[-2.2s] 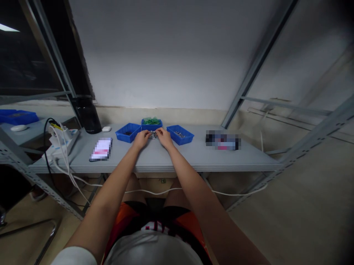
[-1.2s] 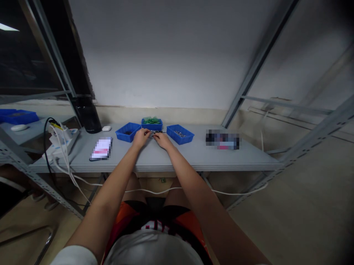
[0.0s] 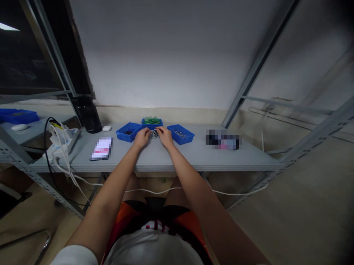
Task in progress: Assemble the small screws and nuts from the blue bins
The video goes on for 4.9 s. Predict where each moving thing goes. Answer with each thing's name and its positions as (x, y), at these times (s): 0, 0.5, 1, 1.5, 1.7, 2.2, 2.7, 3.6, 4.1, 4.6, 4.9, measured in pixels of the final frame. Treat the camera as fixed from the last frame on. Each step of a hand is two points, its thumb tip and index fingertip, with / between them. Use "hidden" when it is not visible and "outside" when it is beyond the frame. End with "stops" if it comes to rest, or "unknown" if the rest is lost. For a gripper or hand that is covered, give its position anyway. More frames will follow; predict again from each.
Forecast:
right hand: (157, 129)/(154, 129) (153, 136)/(150, 136) (156, 129)/(154, 130) (156, 130)/(154, 130) (156, 130)/(154, 130) (156, 130)/(154, 131) (156, 130)/(154, 131) (157, 131)/(155, 131) (153, 136)/(151, 138) (154, 134)/(153, 134) (158, 129)/(156, 129)

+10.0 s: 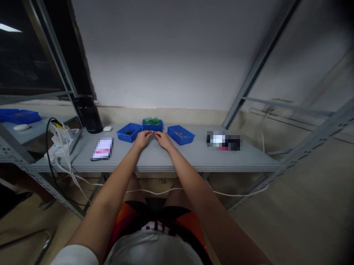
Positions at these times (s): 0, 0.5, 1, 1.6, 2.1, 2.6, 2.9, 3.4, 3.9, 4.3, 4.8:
small metal screw with nut: (153, 133) (154, 134) (164, 128) (154, 133) stops
right hand: (155, 135)/(152, 136) (154, 136)/(152, 135) (161, 128)/(162, 126) (155, 135)/(153, 134) (157, 133)/(155, 133) (154, 136)/(153, 136) (153, 135)/(152, 134) (155, 136)/(153, 136) (155, 136)/(153, 136) (157, 135)/(154, 135) (153, 137)/(151, 138)

